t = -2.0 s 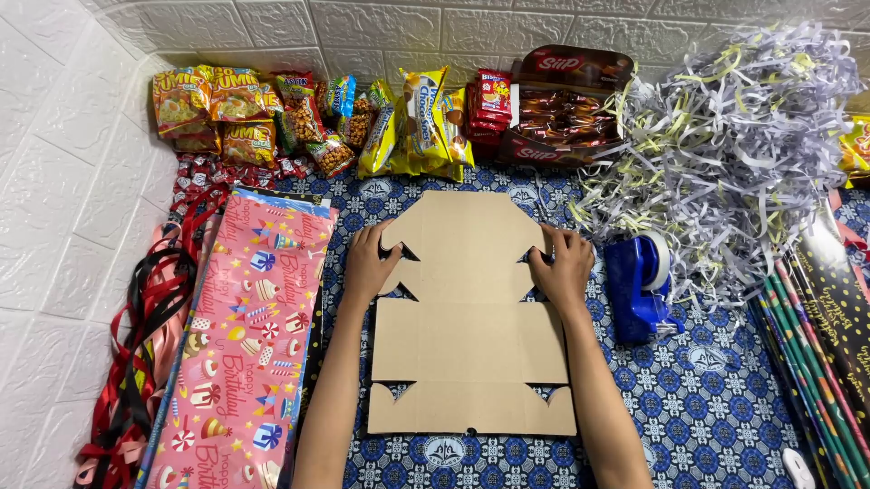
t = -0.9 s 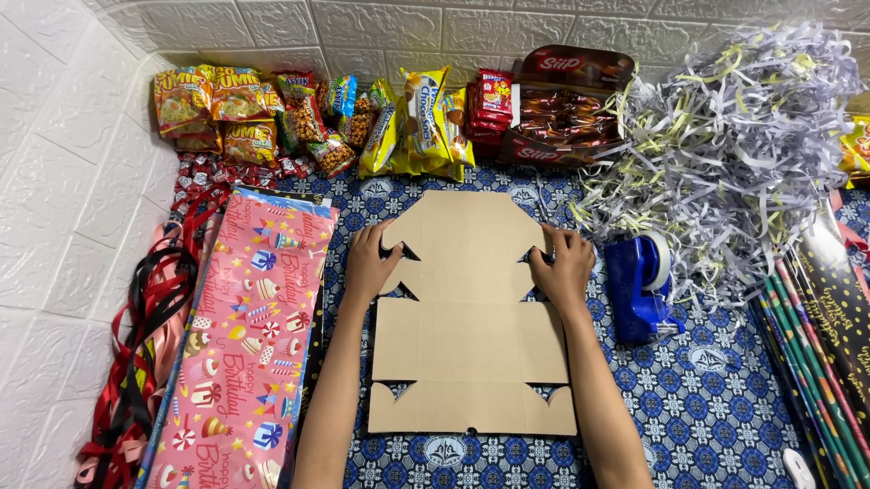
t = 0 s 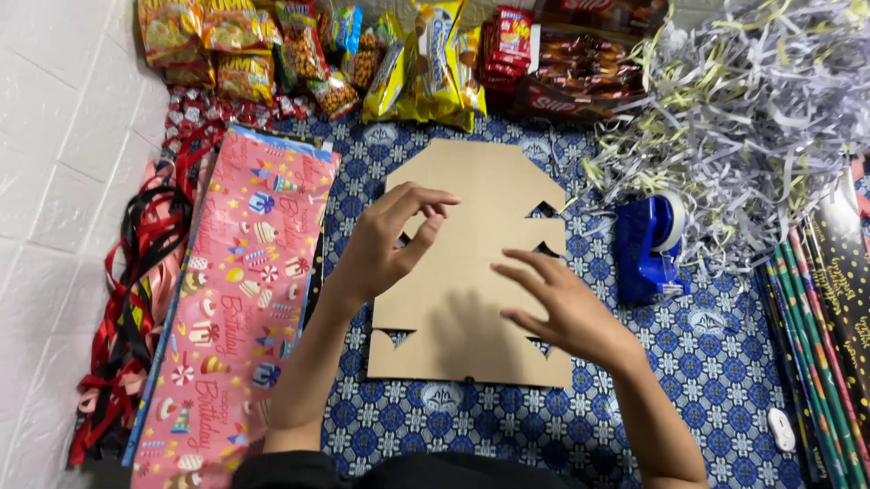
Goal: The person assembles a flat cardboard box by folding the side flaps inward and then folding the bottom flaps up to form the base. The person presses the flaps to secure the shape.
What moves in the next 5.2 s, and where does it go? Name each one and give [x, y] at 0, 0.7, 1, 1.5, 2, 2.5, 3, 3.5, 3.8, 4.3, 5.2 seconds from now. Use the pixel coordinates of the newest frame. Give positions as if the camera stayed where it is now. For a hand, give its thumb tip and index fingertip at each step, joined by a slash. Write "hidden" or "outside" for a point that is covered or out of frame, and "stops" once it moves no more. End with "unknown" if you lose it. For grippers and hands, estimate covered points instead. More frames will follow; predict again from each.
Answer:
flat brown cardboard box blank with red printed side: [472, 258] [472, 258] [472, 256] [472, 256] [472, 255] [474, 248] [487, 228] [499, 231] [513, 231] [488, 191] [475, 217]
left hand: [443, 218]/[458, 200] [469, 365]/[474, 330] [437, 400]/[458, 346] [421, 370]/[458, 342] [420, 359]/[456, 331] [424, 365]/[467, 316] [453, 319]/[489, 285] [469, 314]/[505, 289] [497, 315]/[529, 286] [434, 292]/[483, 269] [431, 328]/[454, 288]
right hand: [499, 312]/[491, 268] [491, 387]/[475, 340] [491, 376]/[477, 349] [523, 374]/[481, 348] [533, 366]/[485, 334] [542, 358]/[491, 323] [565, 324]/[514, 299] [549, 329]/[523, 308] [548, 328]/[551, 312] [546, 298]/[501, 287] [521, 324]/[503, 294]

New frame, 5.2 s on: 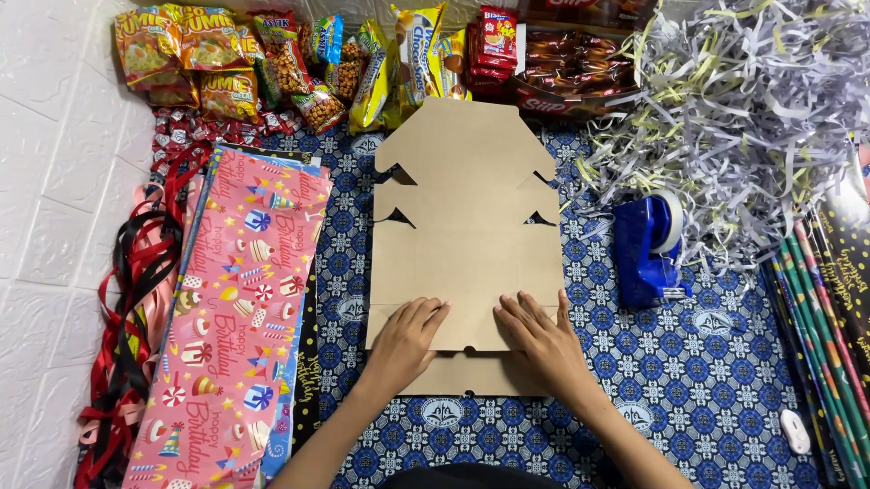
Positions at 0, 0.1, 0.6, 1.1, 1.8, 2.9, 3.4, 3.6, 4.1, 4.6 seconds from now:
flat brown cardboard box blank with red printed side: [468, 228] [467, 227] [466, 227] [465, 224] [465, 214] stops
left hand: [426, 344]/[448, 304] [428, 351]/[446, 309] [425, 349]/[440, 311] [423, 330]/[433, 316] [438, 285]/[428, 281] [441, 286]/[432, 256] [437, 288]/[430, 285] [446, 297]/[430, 286] [448, 303]/[433, 287] [450, 303]/[438, 293]
right hand: [518, 337]/[498, 308] [509, 348]/[497, 309] [518, 342]/[497, 311] [518, 327]/[498, 308] [515, 293]/[509, 283] [512, 289]/[512, 258] [513, 289]/[500, 281] [488, 297]/[498, 282] [468, 305]/[493, 281] [460, 342]/[459, 300]

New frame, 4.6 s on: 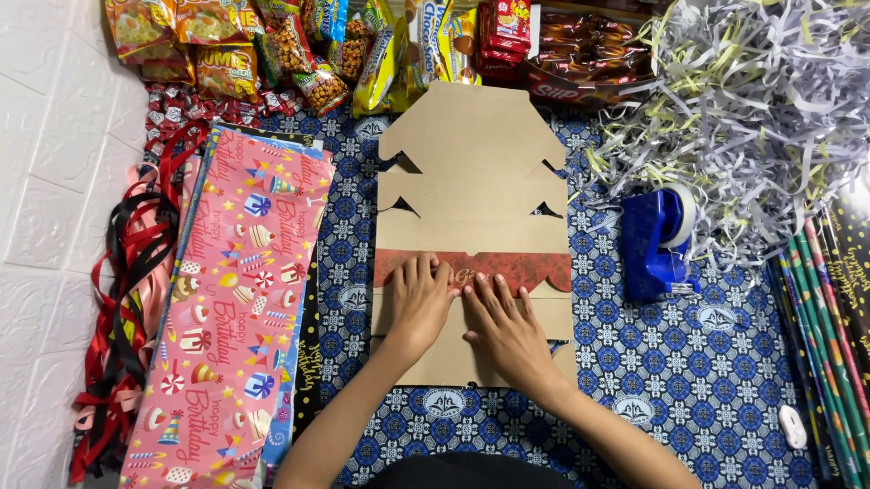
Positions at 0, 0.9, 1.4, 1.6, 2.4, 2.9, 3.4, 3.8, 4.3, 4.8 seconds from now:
left hand: [454, 294]/[442, 284] [447, 329]/[458, 287] [458, 328]/[453, 289] [461, 329]/[453, 289] [443, 326]/[433, 287] [437, 326]/[427, 289] [443, 323]/[428, 290] [456, 325]/[452, 290] [465, 323]/[464, 289] [465, 321]/[465, 290]
right hand: [465, 335]/[465, 292] [463, 332]/[464, 286] [461, 330]/[464, 285] [475, 322]/[471, 287] [498, 318]/[479, 290] [500, 316]/[484, 291] [508, 320]/[494, 290] [501, 315]/[493, 291] [509, 314]/[501, 292] [515, 312]/[509, 291]

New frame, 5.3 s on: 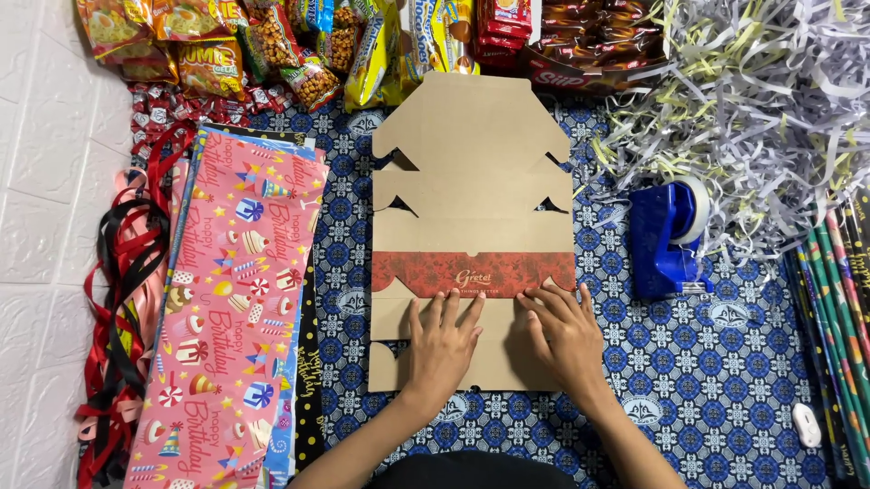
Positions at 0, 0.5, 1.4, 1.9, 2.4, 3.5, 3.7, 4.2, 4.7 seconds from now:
left hand: [480, 331]/[482, 294] [480, 328]/[480, 301] [478, 328]/[480, 296] [482, 332]/[474, 295] [481, 335]/[466, 295] stops
right hand: [531, 312]/[521, 296] [530, 314]/[518, 301] [512, 323]/[506, 298] [503, 327]/[498, 297] [495, 332]/[486, 298] [490, 328]/[479, 297] [481, 332]/[475, 299] [484, 329]/[474, 298] [501, 323]/[483, 299]

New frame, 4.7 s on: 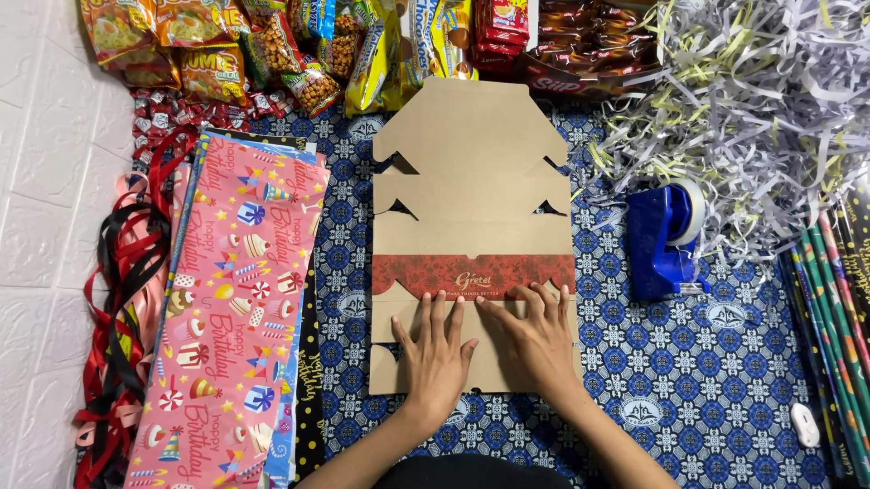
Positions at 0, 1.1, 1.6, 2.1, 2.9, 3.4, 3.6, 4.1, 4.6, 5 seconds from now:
left hand: [477, 339]/[461, 298] [462, 335]/[437, 295] [456, 341]/[430, 297] [458, 340]/[424, 298] [449, 332]/[425, 298] [449, 339]/[429, 298] [449, 337]/[427, 299] [457, 322]/[447, 290] [459, 322]/[448, 289] [459, 326]/[464, 296]
right hand: [502, 325]/[485, 302] [532, 325]/[512, 300] [551, 324]/[527, 299] [553, 331]/[529, 299] [535, 329]/[524, 301] [531, 329]/[524, 300] [529, 329]/[524, 299] [514, 327]/[510, 295] [506, 325]/[487, 289] [498, 320]/[483, 290]

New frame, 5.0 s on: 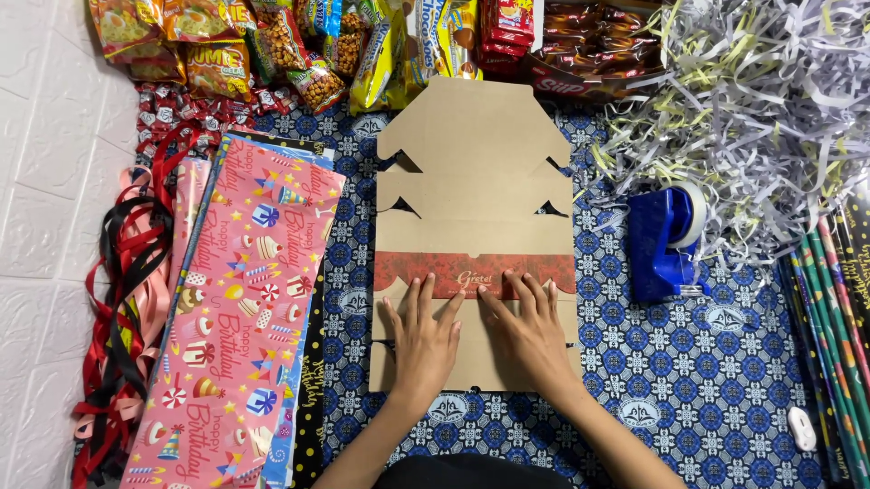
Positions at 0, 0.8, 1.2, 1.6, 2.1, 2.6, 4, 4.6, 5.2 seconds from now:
flat brown cardboard box blank with red printed side: [473, 197] [473, 197] [472, 197] [473, 197] [473, 197] [474, 196] [471, 199] [474, 197] [457, 233]
left hand: [458, 324]/[464, 294] [461, 326]/[468, 294] [461, 324]/[460, 296] [466, 329]/[462, 293] [472, 333]/[462, 296] [467, 334]/[457, 294] [462, 318]/[435, 282] [488, 289]/[477, 250] [487, 288]/[477, 251]
right hand: [498, 319]/[483, 288] [490, 324]/[477, 293] [488, 325]/[474, 293] [485, 329]/[469, 296] [496, 327]/[476, 298] [514, 321]/[491, 297] [505, 270]/[498, 250] [501, 110]/[495, 70] [514, 235]/[513, 230]

